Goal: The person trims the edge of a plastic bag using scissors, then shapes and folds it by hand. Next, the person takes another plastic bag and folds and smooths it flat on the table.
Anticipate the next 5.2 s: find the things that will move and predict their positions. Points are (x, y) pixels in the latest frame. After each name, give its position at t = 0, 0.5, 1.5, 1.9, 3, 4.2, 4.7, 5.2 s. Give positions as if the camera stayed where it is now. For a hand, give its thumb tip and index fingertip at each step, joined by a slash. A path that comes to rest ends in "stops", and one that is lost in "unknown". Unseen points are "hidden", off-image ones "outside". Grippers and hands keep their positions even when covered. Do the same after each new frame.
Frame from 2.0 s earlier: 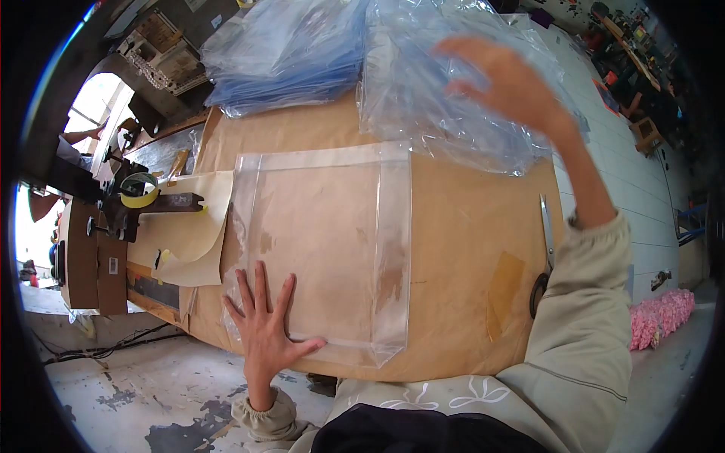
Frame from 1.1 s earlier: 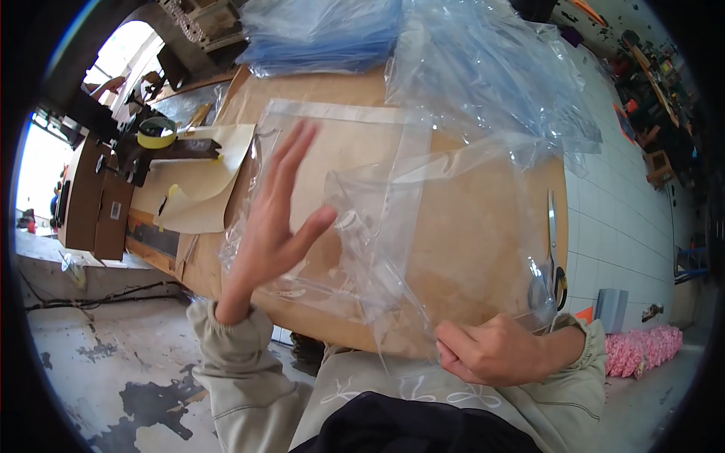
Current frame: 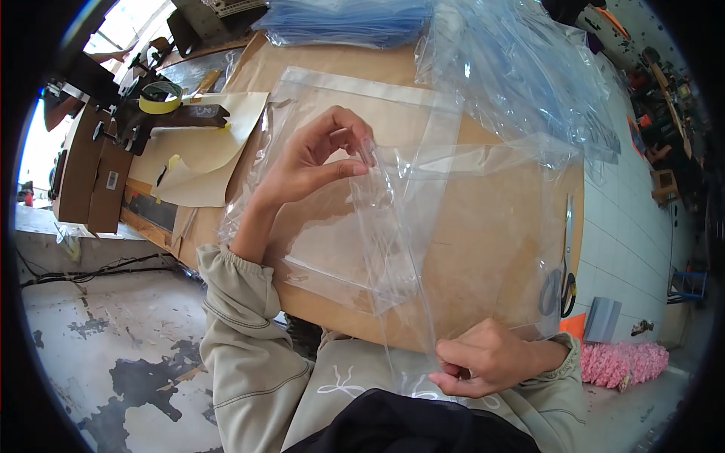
clear plastic bag: (464, 251) (472, 254) (462, 260) (451, 252) (447, 236) (438, 239) (434, 242) (430, 251)
left hand: (362, 173)/(364, 142) (374, 161)/(363, 133) (374, 155)/(388, 146) (361, 133)/(368, 115) (346, 278)/(347, 268) (348, 302)/(339, 262) (343, 139)/(340, 142) (329, 142)/(335, 141)
right hand: (434, 380)/(454, 367) (443, 379)/(462, 372) (414, 225)/(444, 162) (373, 108)/(401, 121) (348, 104)/(346, 108) (580, 270)/(576, 250) (536, 158)/(520, 154) (528, 151)/(519, 168)

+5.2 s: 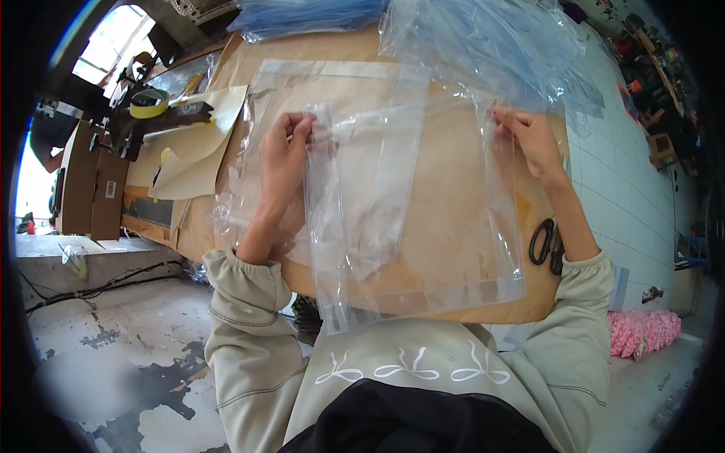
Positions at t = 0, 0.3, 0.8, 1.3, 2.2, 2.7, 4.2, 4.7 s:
clear plastic bag: (410, 210) (405, 217) (403, 228) (400, 217) (460, 217) (463, 224) stops
left hand: (303, 119)/(310, 118) (299, 119)/(304, 113) (334, 201)/(315, 153) (365, 314)/(376, 269) (438, 378)/(461, 314) (365, 185)/(371, 173) (361, 108)/(370, 118) (373, 129)/(375, 129)
right hand: (501, 106)/(495, 124) (504, 107)/(502, 123) (533, 125)/(542, 143) (438, 347)/(438, 332) (384, 146)/(398, 125) (384, 151)/(375, 105) (387, 146)/(380, 111) (384, 143)/(373, 110)

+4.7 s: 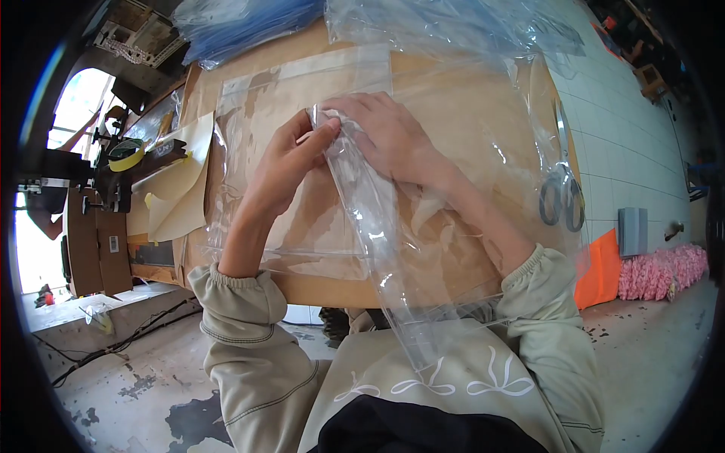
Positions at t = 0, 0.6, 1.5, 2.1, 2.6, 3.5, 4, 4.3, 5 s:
clear plastic bag: (459, 202) (455, 201) (455, 196) (458, 193) (455, 193) (446, 187) (449, 186) (456, 191) (467, 197)
left hand: (334, 120)/(341, 120) (328, 109)/(335, 123) (339, 110)/(331, 101) (347, 116)/(341, 110) (335, 117)/(321, 104) (319, 113)/(327, 96) (324, 105)/(331, 106) (339, 113)/(335, 118) (361, 116)/(341, 104)
right hand: (355, 132)/(333, 101) (356, 132)/(345, 100) (360, 126)/(344, 91) (359, 130)/(345, 89) (371, 122)/(346, 92) (364, 129)/(341, 85) (365, 130)/(352, 94) (356, 146)/(353, 116) (524, 399)/(515, 363)

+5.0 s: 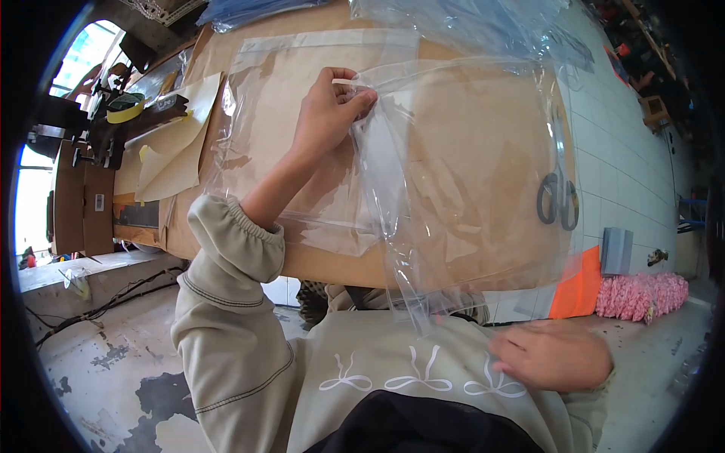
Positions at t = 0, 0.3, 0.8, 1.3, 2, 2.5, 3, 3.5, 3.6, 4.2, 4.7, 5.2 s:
clear plastic bag: (467, 183) (466, 185) (467, 178) (469, 184) (464, 181) (449, 185) (447, 173) (445, 173) (447, 174) (449, 177) (434, 180) (429, 184)
left hand: (373, 92)/(353, 79) (362, 80)/(364, 83) (361, 85)/(367, 83) (370, 101)/(351, 62) (359, 101)/(341, 49) (356, 110)/(348, 56) (405, 250)/(418, 189) (401, 249)/(414, 194) (402, 250)/(415, 193) (397, 252)/(415, 194) (472, 98)/(457, 53) (497, 94)/(474, 70)
right hand: (508, 391)/(500, 355) (381, 286)/(360, 216) (385, 285)/(353, 221) (390, 75)/(375, 60) (462, 198)/(454, 164) (363, 80)/(355, 75) (353, 75)/(356, 68) (346, 121)/(343, 70) (346, 117)/(344, 62) (381, 101)/(363, 70) (523, 127)/(516, 108) (514, 144)/(517, 123)

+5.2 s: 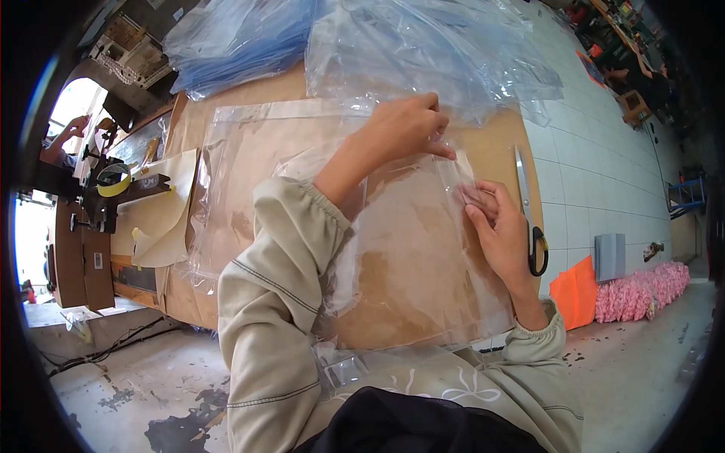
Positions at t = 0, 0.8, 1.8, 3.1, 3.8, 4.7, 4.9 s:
clear plastic bag: (391, 255) (390, 250) (383, 244) (291, 210) (282, 215) (280, 215) (276, 210)
left hand: (453, 156)/(430, 132) (442, 137)/(426, 123) (379, 157)/(378, 113) (308, 352)/(314, 331) (191, 275)/(167, 271) (205, 290)/(185, 278) (196, 272)/(183, 252)
right hand: (472, 206)/(475, 183) (476, 209)/(471, 181) (449, 285)/(463, 239) (242, 284)/(220, 233) (271, 222)/(278, 170) (276, 175)/(288, 120) (278, 162)/(296, 111)

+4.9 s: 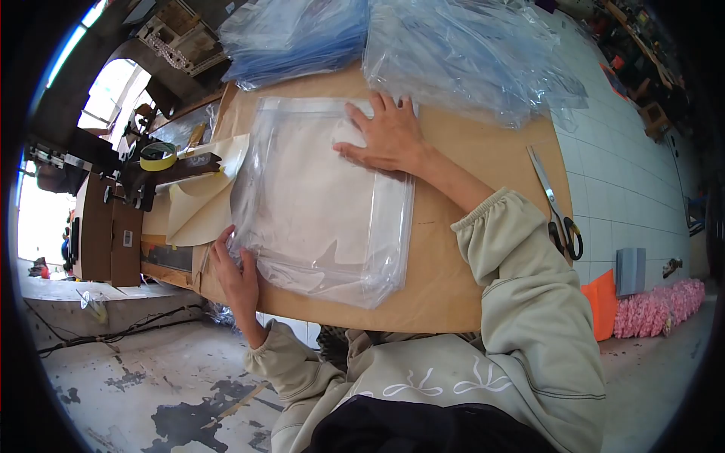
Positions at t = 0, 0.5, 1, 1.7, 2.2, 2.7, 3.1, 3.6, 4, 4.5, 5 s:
clear plastic bag: (325, 198) (335, 211) (338, 213) (335, 213) (339, 208) (298, 204) (302, 204) (303, 189) stops
clear plastic bag: (323, 198) (323, 198) (323, 198) (335, 213) (336, 208) (295, 205) (299, 205) (301, 190) stops
black-handled scissors: (554, 210) (554, 210) (554, 210) (554, 210) (554, 210) (554, 210) (554, 210) (554, 210) (554, 210) (557, 215) (468, 218)
left hand: (241, 250)/(230, 229) (202, 208)/(202, 197) (244, 277)/(230, 243) (226, 284)/(226, 262) (252, 298)/(242, 291) (207, 282)/(194, 272) (239, 248)/(227, 217) (249, 253)/(237, 218) (246, 252)/(236, 217) (236, 260)/(218, 238) (393, 296)/(404, 277)
right hand: (337, 149)/(353, 105) (355, 158)/(360, 108) (356, 158)/(361, 110) (365, 143)/(365, 121) (421, 209)/(428, 173) (381, 221)/(379, 181) (362, 226)/(370, 175) (338, 320)/(307, 277) (385, 335)/(349, 283) (544, 247)/(572, 209) (492, 259)/(478, 208)

